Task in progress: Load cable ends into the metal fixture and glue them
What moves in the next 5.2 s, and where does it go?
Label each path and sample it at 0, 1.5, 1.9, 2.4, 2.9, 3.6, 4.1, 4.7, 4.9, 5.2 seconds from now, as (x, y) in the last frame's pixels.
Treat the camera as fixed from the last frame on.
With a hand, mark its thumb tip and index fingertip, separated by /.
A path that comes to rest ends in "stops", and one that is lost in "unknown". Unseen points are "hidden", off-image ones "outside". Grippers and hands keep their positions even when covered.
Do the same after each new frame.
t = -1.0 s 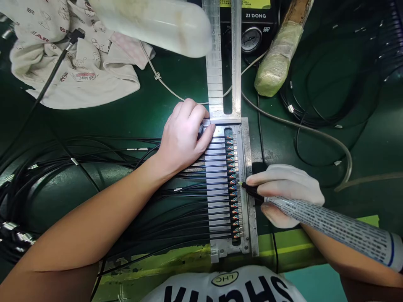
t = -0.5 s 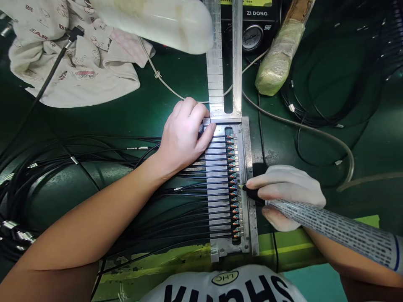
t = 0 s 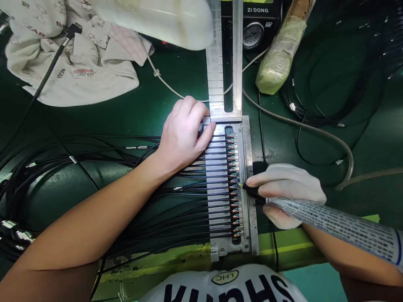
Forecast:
black glue dispenser pen with white printed label: (337, 223) (337, 222) outside (351, 230) (338, 242) (339, 244) (341, 247) (343, 248) (342, 247) (339, 244)
right hand: (259, 206)/(260, 198) (259, 206)/(261, 198) (322, 195)/(305, 188) (274, 211)/(273, 198) (260, 212)/(262, 201) (260, 212)/(262, 202) (261, 214)/(262, 204) (262, 216)/(264, 205) (261, 215)/(262, 205) (261, 213)/(263, 203)

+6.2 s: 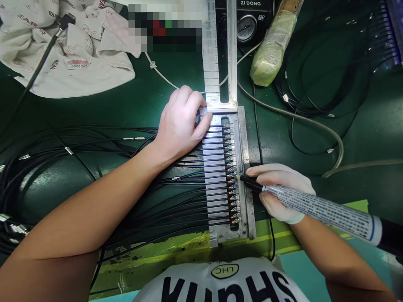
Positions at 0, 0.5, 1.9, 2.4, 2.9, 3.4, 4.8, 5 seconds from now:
black glue dispenser pen with white printed label: (326, 212) (329, 215) (328, 222) (329, 223) (330, 221) (329, 220) (328, 218) (330, 224)
right hand: (257, 193)/(257, 181) (256, 195)/(257, 185) (256, 202)/(258, 192) (258, 204)/(259, 195) (258, 203)/(259, 195) (258, 203)/(259, 194) (256, 200)/(258, 190) (258, 204)/(260, 193)

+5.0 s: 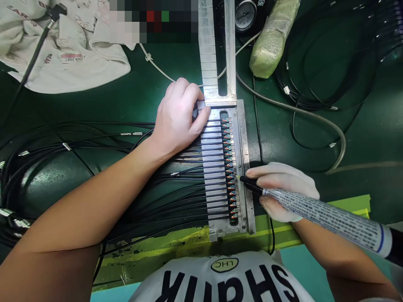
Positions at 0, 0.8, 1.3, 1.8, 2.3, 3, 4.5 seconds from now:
black glue dispenser pen with white printed label: (330, 217) (332, 226) (335, 229) (335, 229) (335, 227) (334, 225) (334, 238)
right hand: (256, 198)/(258, 187) (257, 204)/(259, 196) (257, 210)/(259, 198) (258, 209)/(259, 199) (259, 210)/(259, 199) (258, 205)/(260, 195) (258, 216)/(258, 205)

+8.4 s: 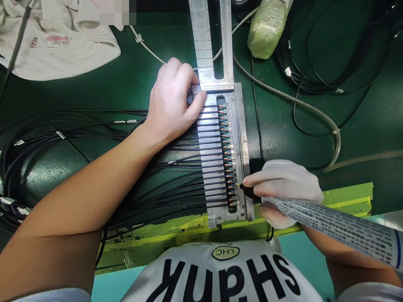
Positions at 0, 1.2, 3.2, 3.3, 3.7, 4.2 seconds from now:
black glue dispenser pen with white printed label: (336, 225) (332, 220) (380, 282) (365, 278) (324, 269) (322, 264)
right hand: (259, 201)/(255, 197) (256, 199)/(255, 192) (302, 244)/(288, 220) unknown

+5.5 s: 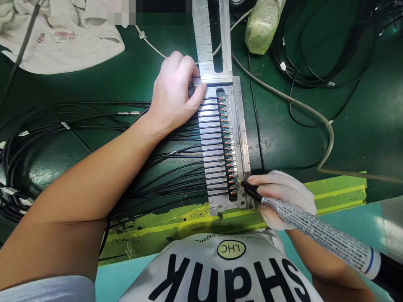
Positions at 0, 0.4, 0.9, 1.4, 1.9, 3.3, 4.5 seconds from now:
black glue dispenser pen with white printed label: (321, 232) (321, 231) (318, 227) (317, 226) (317, 226) (321, 229) (329, 238)
right hand: (258, 201)/(258, 194) (257, 200)/(258, 193) (256, 199)/(256, 191) (256, 198)/(257, 189) (255, 198)/(257, 189) (260, 199)/(259, 192) (268, 210)/(265, 199)

